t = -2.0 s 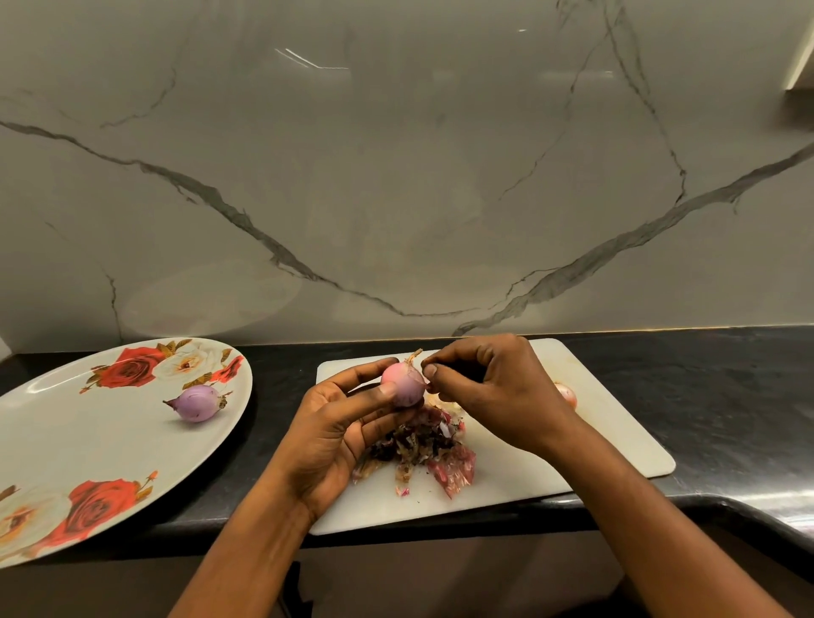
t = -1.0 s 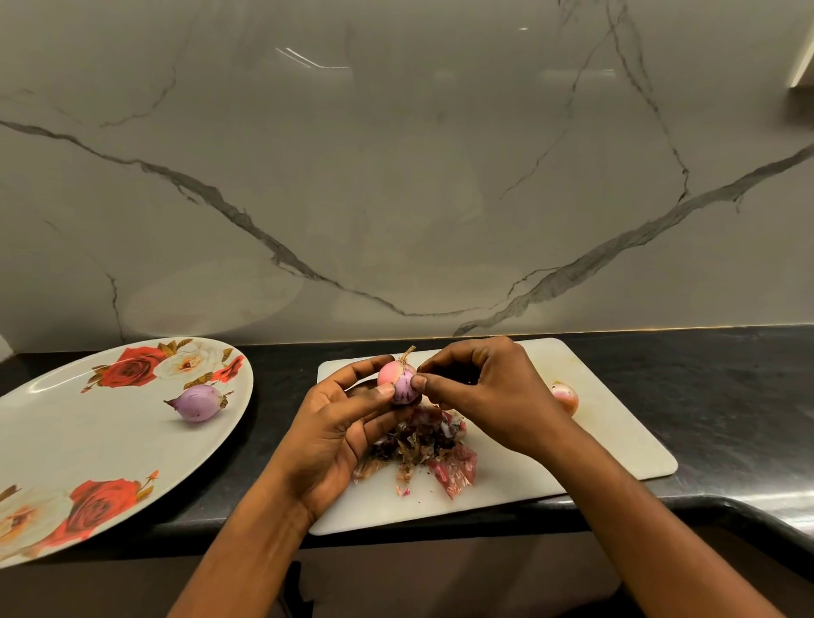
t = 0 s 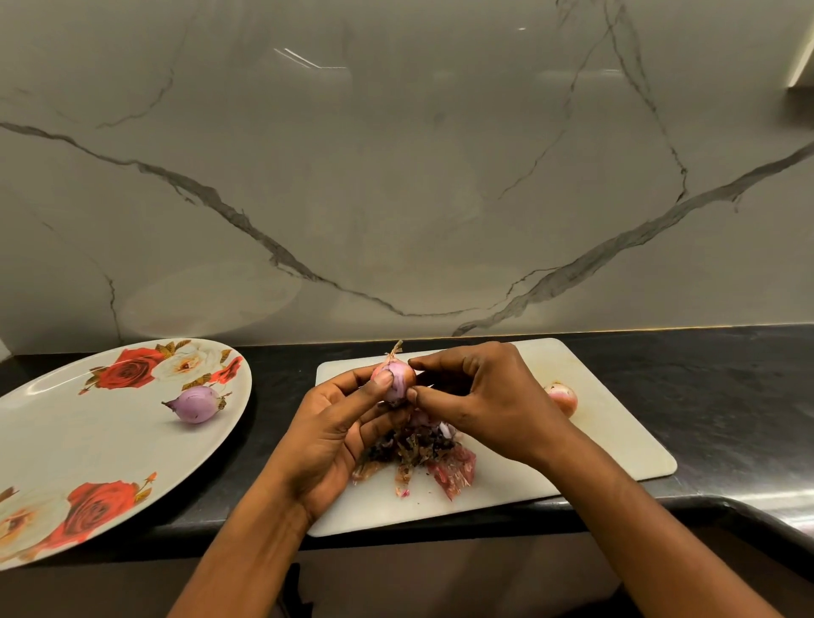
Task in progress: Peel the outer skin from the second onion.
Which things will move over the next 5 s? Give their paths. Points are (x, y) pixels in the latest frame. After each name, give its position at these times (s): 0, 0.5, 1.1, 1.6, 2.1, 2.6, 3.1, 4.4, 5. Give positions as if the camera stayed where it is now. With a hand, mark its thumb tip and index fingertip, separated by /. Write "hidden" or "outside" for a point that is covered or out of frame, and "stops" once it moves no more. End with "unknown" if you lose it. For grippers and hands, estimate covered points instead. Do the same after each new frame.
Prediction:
left hand: (386, 378)/(397, 365) (388, 378)/(402, 371) (386, 376)/(404, 371) (383, 377)/(401, 368) (379, 378)/(405, 368) (384, 380)/(397, 364) (396, 392)/(401, 371) (389, 386)/(392, 363) (388, 384)/(400, 367)
right hand: (415, 389)/(408, 355) (414, 387)/(408, 365) (419, 382)/(410, 350) (419, 386)/(413, 350) (437, 373)/(431, 359) (422, 385)/(424, 350) (422, 390)/(417, 363) (435, 379)/(432, 370) (423, 391)/(421, 359)

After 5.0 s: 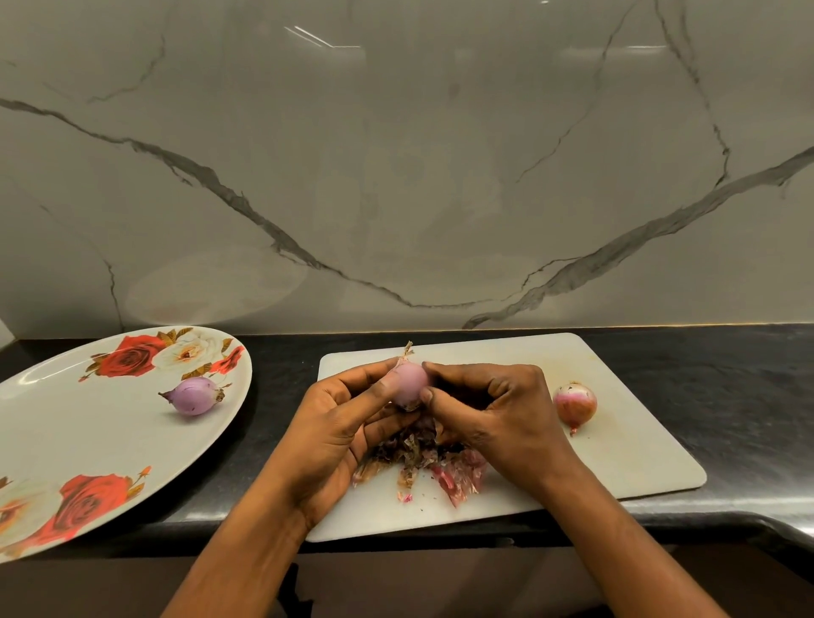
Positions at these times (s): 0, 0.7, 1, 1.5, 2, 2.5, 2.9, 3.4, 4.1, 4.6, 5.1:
left hand: (392, 381)/(405, 363) (390, 378)/(397, 355) (391, 380)/(396, 356) (389, 381)/(399, 361) (380, 376)/(399, 360) (388, 376)/(405, 365) (392, 381)/(401, 361) (376, 378)/(392, 360) (391, 388)/(402, 362) (391, 392)/(405, 365) (375, 377)/(395, 357)
right hand: (429, 390)/(427, 355) (430, 390)/(429, 360) (431, 390)/(425, 373) (442, 378)/(439, 378) (420, 394)/(425, 346) (441, 381)/(435, 355) (436, 384)/(432, 361) (448, 386)/(437, 364) (428, 390)/(425, 358) (441, 383)/(430, 367) (455, 378)/(443, 360)

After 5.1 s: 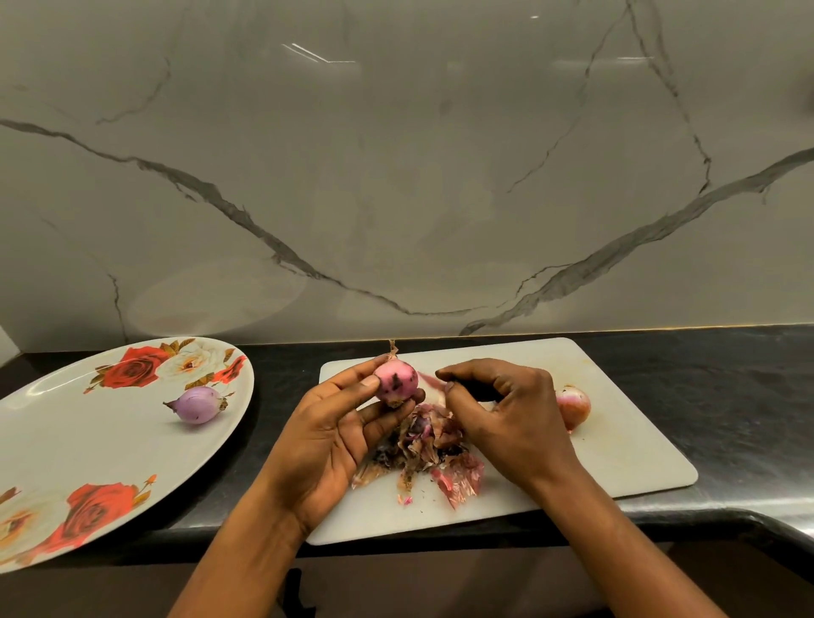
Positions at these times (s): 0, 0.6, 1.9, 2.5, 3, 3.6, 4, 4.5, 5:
small pink-purple onion: (396, 382) (405, 390) (404, 391) (402, 388) (403, 397) (404, 397) (400, 395) (400, 395) (395, 390)
left hand: (374, 382)/(393, 363) (395, 404)/(398, 364) (395, 415)/(397, 367) (391, 410)/(391, 366) (400, 425)/(398, 371) (398, 425)/(398, 372) (395, 422)/(397, 372) (397, 425)/(398, 368) (390, 413)/(389, 363)
right hand: (452, 383)/(440, 365) (421, 386)/(416, 363) (425, 386)/(420, 362) (436, 378)/(431, 373) (421, 379)/(417, 370) (432, 377)/(424, 375) (430, 377)/(421, 377) (428, 378)/(423, 375) (437, 383)/(434, 384)

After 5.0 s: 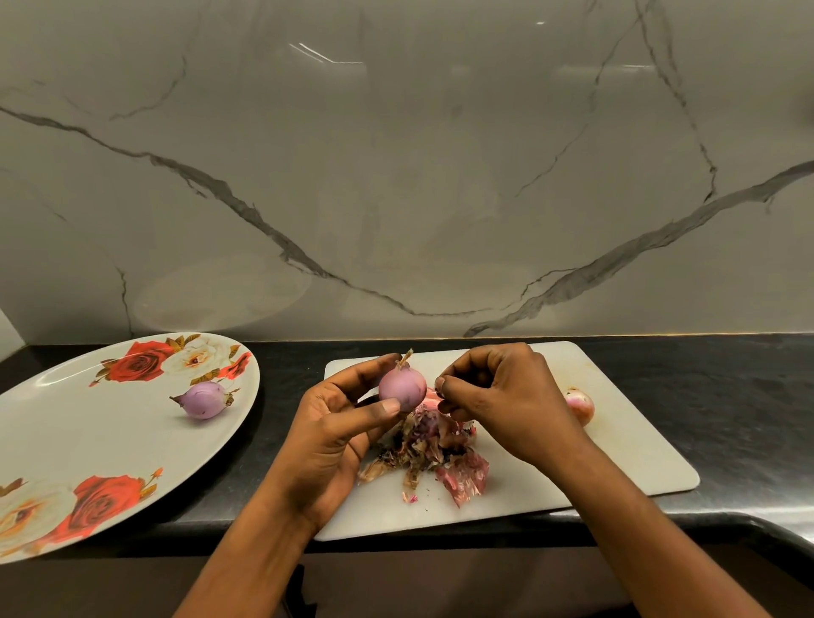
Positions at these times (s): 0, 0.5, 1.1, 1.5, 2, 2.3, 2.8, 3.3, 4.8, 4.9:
left hand: (397, 412)/(396, 362) (405, 425)/(402, 366) (404, 419)/(398, 364) (392, 403)/(394, 360) (396, 394)/(410, 369) (395, 396)/(411, 371) (394, 396)/(406, 370) (397, 394)/(407, 372) (408, 424)/(390, 354) (407, 425)/(390, 356)
right hand: (443, 383)/(440, 384) (425, 387)/(422, 376) (440, 378)/(437, 378) (435, 390)/(430, 367) (427, 387)/(419, 366) (422, 390)/(422, 367) (423, 387)/(423, 369) (436, 384)/(428, 371) (429, 381)/(423, 374) (431, 383)/(424, 377)

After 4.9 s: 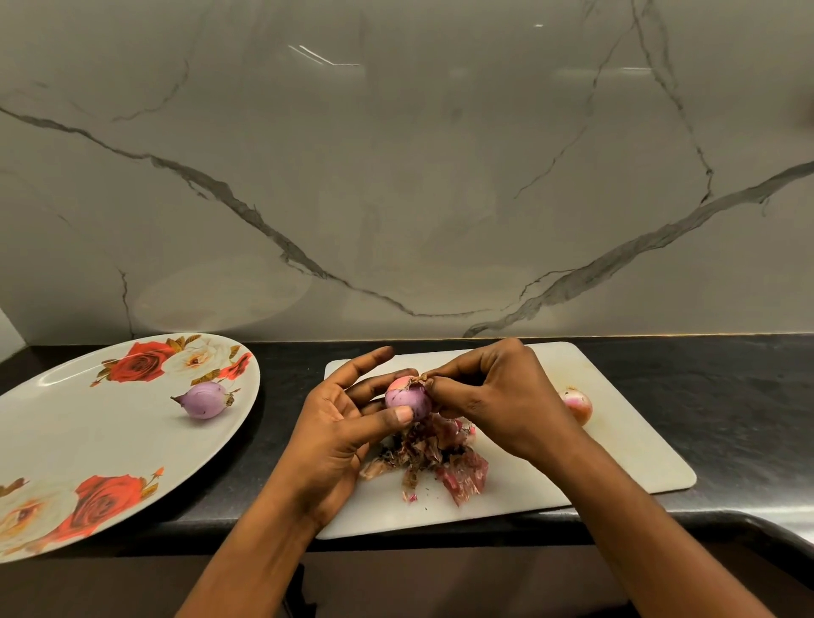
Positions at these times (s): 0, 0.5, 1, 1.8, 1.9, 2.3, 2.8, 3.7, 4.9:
small pink-purple onion: (408, 399) (404, 392) (395, 380) (395, 385) (395, 383) (395, 383) (396, 386) stops
left hand: (407, 424)/(390, 356) (403, 412)/(390, 355) (376, 378)/(391, 360) (390, 382)/(399, 362) stops
right hand: (430, 383)/(423, 376) (432, 392)/(426, 371) (439, 400)/(434, 392) (417, 383)/(412, 366) (414, 384)/(407, 370) (413, 390)/(417, 367) (422, 385)/(419, 368) (424, 383)/(420, 371) (418, 395)/(418, 363)

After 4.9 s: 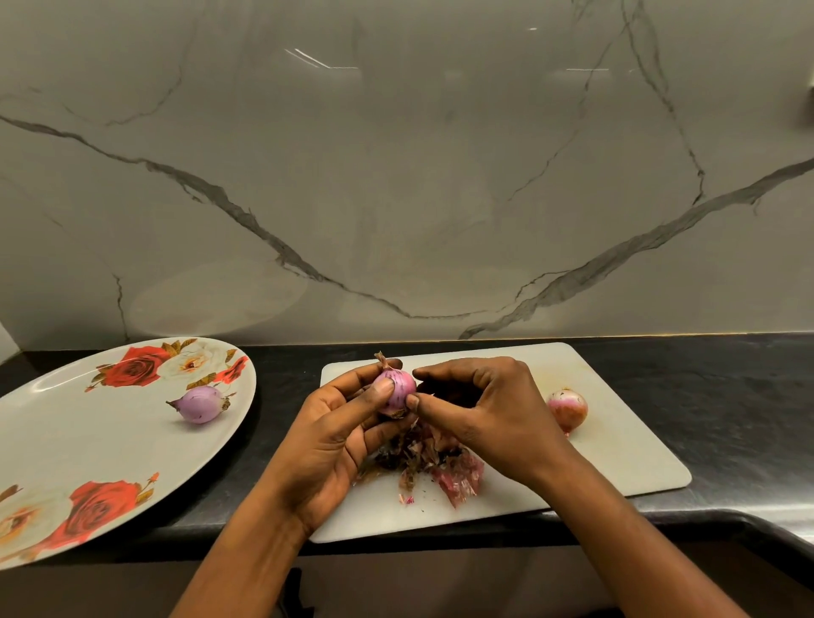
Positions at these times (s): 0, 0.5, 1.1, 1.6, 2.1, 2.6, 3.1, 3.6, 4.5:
small pink-purple onion: (396, 390) (400, 392) (395, 390) (383, 380) (402, 397) (405, 407) (402, 406) (399, 401) (401, 399)
left hand: (383, 388)/(395, 366) (386, 391)/(396, 365) (375, 387)/(390, 364) (363, 379)/(375, 359) (391, 402)/(399, 371) (396, 415)/(403, 377) (398, 418)/(402, 374) (396, 415)/(398, 372) (396, 418)/(396, 372)
right hand: (414, 397)/(414, 365) (420, 383)/(416, 362) (423, 392)/(423, 383) (440, 395)/(437, 383) (426, 373)/(424, 366) (421, 379)/(415, 375) (418, 384)/(412, 377) (420, 382)/(417, 384) (426, 393)/(418, 380)

